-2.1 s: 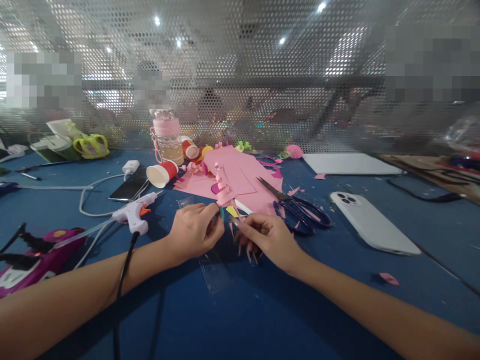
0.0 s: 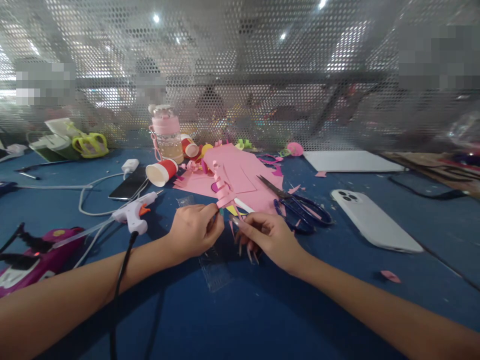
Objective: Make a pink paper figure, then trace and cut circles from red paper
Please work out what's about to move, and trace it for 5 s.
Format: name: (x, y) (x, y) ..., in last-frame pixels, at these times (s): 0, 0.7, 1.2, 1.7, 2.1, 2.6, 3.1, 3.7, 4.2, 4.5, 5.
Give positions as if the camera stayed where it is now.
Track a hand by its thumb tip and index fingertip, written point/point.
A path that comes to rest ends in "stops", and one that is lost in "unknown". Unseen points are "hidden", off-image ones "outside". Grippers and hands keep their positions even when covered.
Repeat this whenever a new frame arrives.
left hand: (218, 213)/(213, 227) (222, 218)/(216, 234) (228, 220)/(235, 206) (217, 214)/(233, 205) (221, 216)/(230, 206) (225, 217)/(234, 201) (229, 221)/(235, 202) (229, 226)/(236, 203) (221, 195)/(225, 200) (213, 197)/(213, 204) (224, 205)/(220, 209)

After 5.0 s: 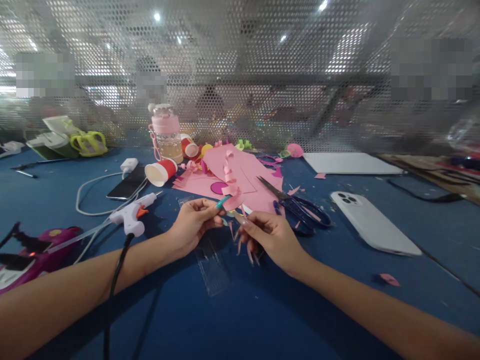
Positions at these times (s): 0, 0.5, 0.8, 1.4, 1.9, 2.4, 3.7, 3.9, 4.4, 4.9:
curled pink paper strip: (230, 186) (227, 189) (229, 190) (218, 195) (220, 196) (227, 192) (215, 196) (216, 194) (219, 196) (221, 196)
left hand: (224, 206)/(219, 210) (211, 191)/(212, 189) (235, 222)/(228, 197) (232, 218)/(221, 199) (231, 219)/(220, 201) (237, 220)/(227, 195) (223, 196)/(219, 191) (223, 197)/(221, 189) (233, 219)/(227, 192) (221, 203)/(220, 194)
right hand: (239, 220)/(240, 233) (237, 222)/(240, 235) (237, 223)/(238, 238) (229, 230)/(234, 246) (228, 232)/(234, 249) (232, 225)/(237, 239) (225, 232)/(238, 242) (226, 231)/(240, 243) (227, 228)/(240, 239) (229, 227)/(241, 239)

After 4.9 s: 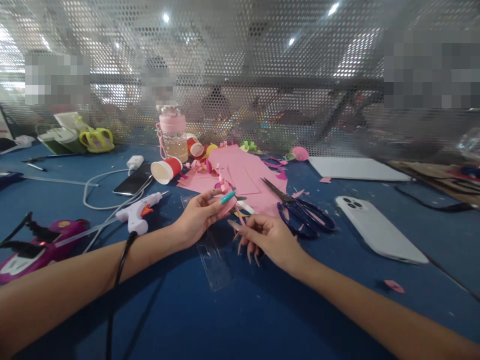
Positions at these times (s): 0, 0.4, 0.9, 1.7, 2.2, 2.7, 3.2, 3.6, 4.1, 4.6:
curled pink paper strip: (227, 194) (227, 193) (227, 190) (223, 189) (221, 188) (221, 190) (221, 189) (218, 190) (219, 188) (239, 181)
left hand: (225, 202)/(225, 192) (230, 200)/(233, 195) (228, 205)/(224, 192) (228, 202)/(221, 190) (229, 202)/(221, 188) (227, 203)/(220, 187) (229, 202)/(220, 187) (227, 201)/(210, 180) (229, 209)/(207, 173) (239, 211)/(232, 209)
right hand: (233, 225)/(245, 237) (235, 224)/(245, 236) (232, 225)/(243, 237) (231, 227)/(244, 241) (230, 228)/(242, 240) (230, 228)/(243, 240) (230, 227)/(243, 241) (231, 228)/(242, 240) (231, 227)/(241, 239) (241, 215)/(243, 226)

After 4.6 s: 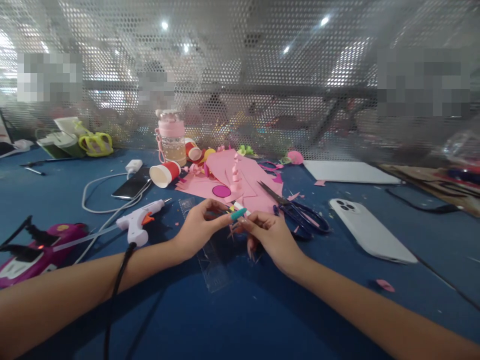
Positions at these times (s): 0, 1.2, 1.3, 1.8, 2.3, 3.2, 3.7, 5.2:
curled pink paper strip: (235, 185) (208, 175) (211, 176) (225, 180) stops
left hand: (236, 214)/(229, 211) (218, 196)/(219, 202) (220, 199)/(220, 204) (227, 208)/(228, 213) stops
right hand: (238, 217)/(240, 229) (231, 227)/(231, 225) (237, 225)/(236, 212) (242, 223)/(226, 195) (243, 223)/(231, 194) (240, 228)/(225, 200) (238, 231)/(225, 201) (245, 224)/(226, 197)

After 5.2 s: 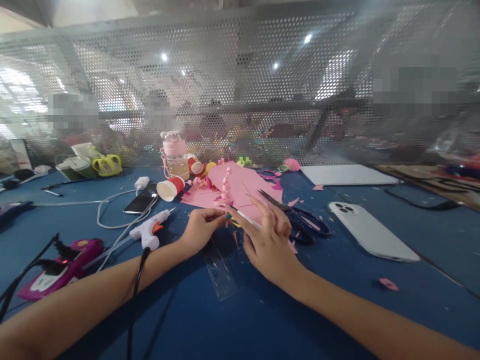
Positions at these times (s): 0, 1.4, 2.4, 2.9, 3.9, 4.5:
curled pink paper strip: (227, 192) (248, 206) (257, 213) (256, 212) (240, 200) (227, 194)
left hand: (231, 216)/(230, 224) (242, 232)/(242, 240) (243, 240)/(244, 247) (243, 240)/(244, 246) (240, 228)/(238, 232) (237, 222)/(234, 223)
right hand: (249, 232)/(229, 207) (264, 204)/(269, 174) (270, 200)/(267, 195) (270, 201)/(267, 195) (279, 198)/(267, 191) (246, 242)/(237, 221)

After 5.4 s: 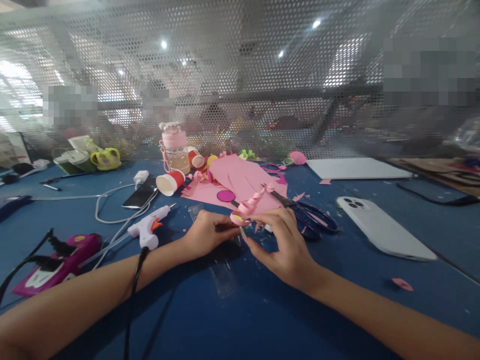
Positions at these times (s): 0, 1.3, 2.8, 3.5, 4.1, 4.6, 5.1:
curled pink paper strip: (250, 204) (249, 200) (229, 186) (227, 186) (223, 184) (224, 190) (220, 188)
left hand: (241, 230)/(242, 232) (243, 232)/(245, 234) (234, 214)/(233, 222) (233, 213)/(234, 220) (234, 211)/(231, 219) (231, 220)/(230, 221) (234, 215)/(229, 216)
right hand: (250, 232)/(249, 220) (250, 223)/(253, 212) (243, 245)/(241, 235) (249, 245)/(238, 221) (255, 239)/(244, 228) (179, 235)/(182, 228) (142, 229)/(145, 228)

